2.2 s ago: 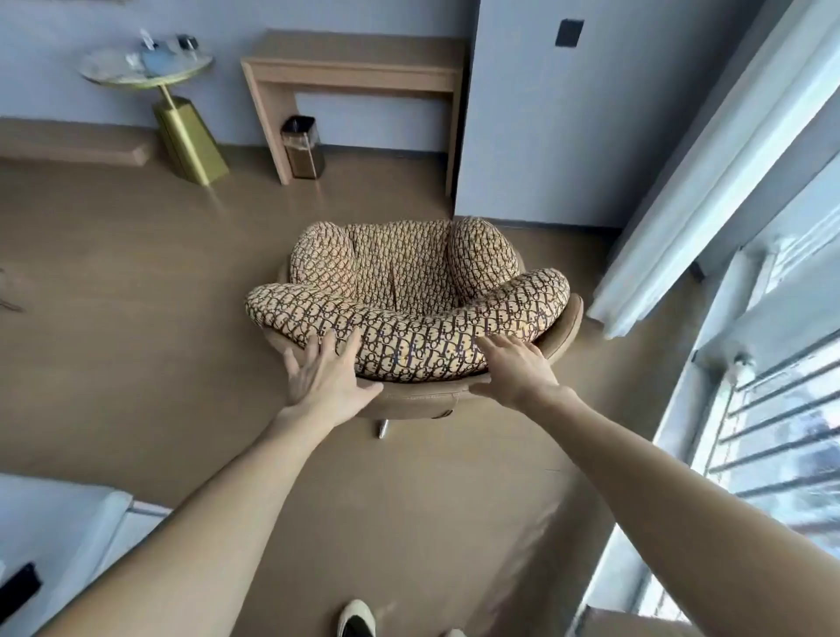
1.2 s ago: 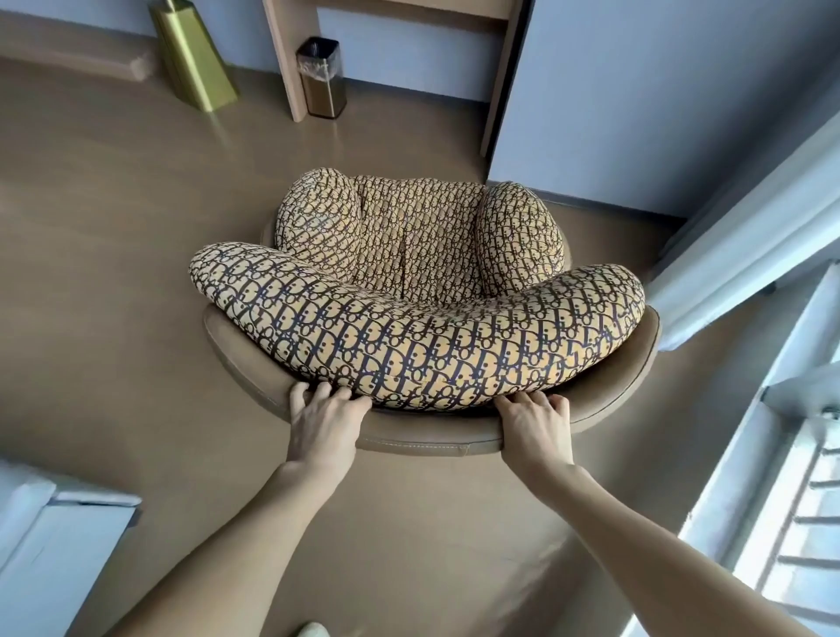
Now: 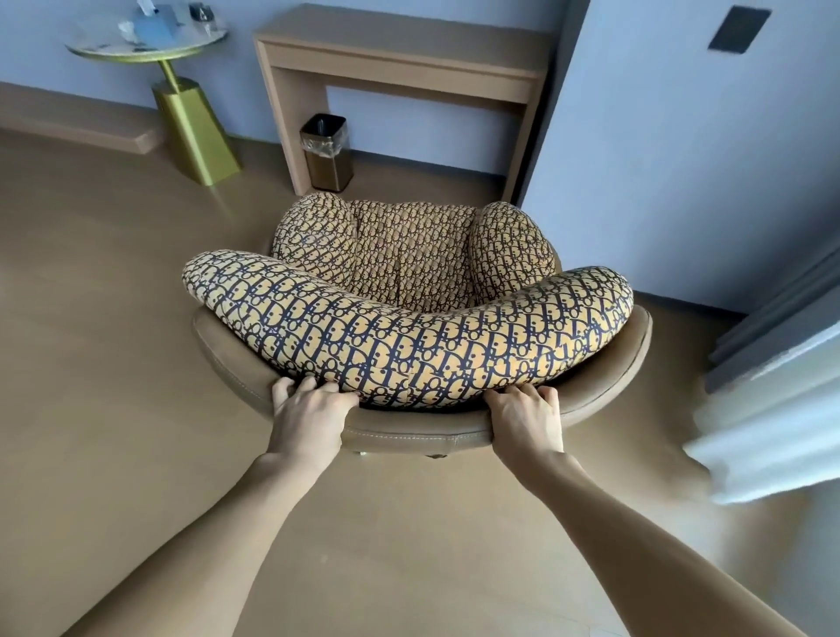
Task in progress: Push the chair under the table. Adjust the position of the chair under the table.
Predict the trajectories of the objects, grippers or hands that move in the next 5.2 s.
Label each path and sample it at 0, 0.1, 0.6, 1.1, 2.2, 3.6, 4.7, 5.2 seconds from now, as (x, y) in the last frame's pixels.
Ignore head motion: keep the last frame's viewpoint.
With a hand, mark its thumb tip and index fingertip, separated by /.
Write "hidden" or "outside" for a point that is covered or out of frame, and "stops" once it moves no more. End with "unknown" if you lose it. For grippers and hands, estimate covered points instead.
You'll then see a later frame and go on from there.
tan and navy patterned armchair: (415, 322) (411, 298) (414, 237) (411, 200) (417, 217) (417, 217) (390, 222) (396, 221)
left hand: (326, 426)/(348, 401) (331, 391)/(351, 370) (349, 278)/(365, 264) (360, 212)/(376, 203) (250, 137)/(266, 103) (241, 119)/(268, 115) (284, 158)/(304, 154) (291, 159)/(308, 150)
right hand: (507, 412)/(493, 406) (501, 376)/(488, 373) (482, 263)/(473, 264) (475, 203)/(465, 204) (295, 143)/(305, 116) (268, 143)/(279, 149) (283, 172)/(298, 173) (291, 176)/(306, 172)

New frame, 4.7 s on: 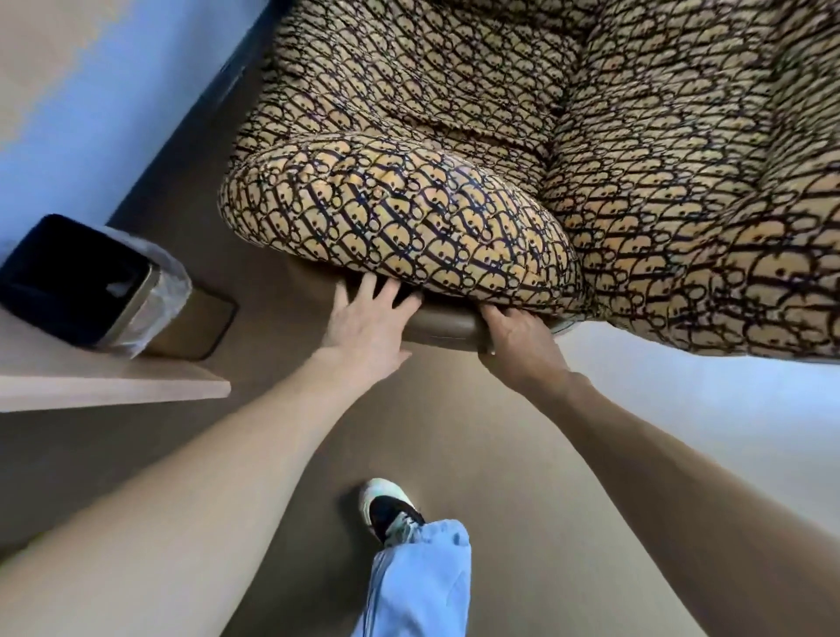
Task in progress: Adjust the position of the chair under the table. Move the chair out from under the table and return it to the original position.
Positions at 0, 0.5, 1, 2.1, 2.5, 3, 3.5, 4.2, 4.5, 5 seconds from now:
tan and navy patterned armchair: (538, 171) (546, 156) (561, 134) (564, 128) (557, 130) (560, 145) stops
left hand: (414, 348)/(418, 286) (415, 328)/(392, 277) (362, 302)/(349, 244) (353, 296)/(349, 248) (342, 301)/(342, 248) (223, 269)/(252, 149) unknown
right hand: (482, 350)/(482, 312) (450, 339)/(464, 295) (409, 320)/(410, 281) (405, 318)/(406, 283) (394, 325)/(399, 286) (424, 337)/(422, 254) unknown

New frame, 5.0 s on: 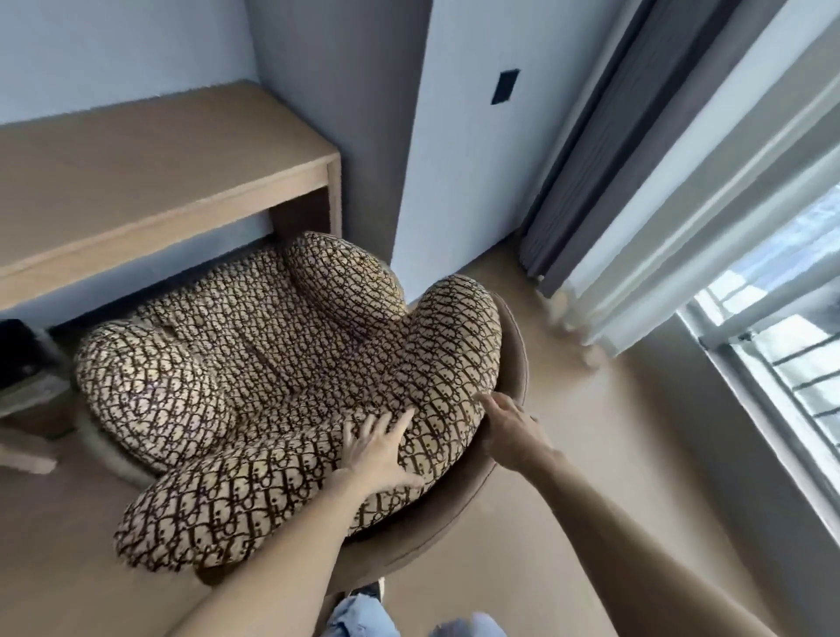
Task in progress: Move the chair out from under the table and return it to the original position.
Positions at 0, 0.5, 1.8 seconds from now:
tan and navy patterned armchair: (328, 407) (328, 407) (315, 377)
left hand: (425, 484)/(408, 406) (428, 478)/(395, 433) (414, 435)/(377, 416)
right hand: (493, 440)/(476, 392) (473, 447)/(448, 390) (459, 386)/(439, 360)

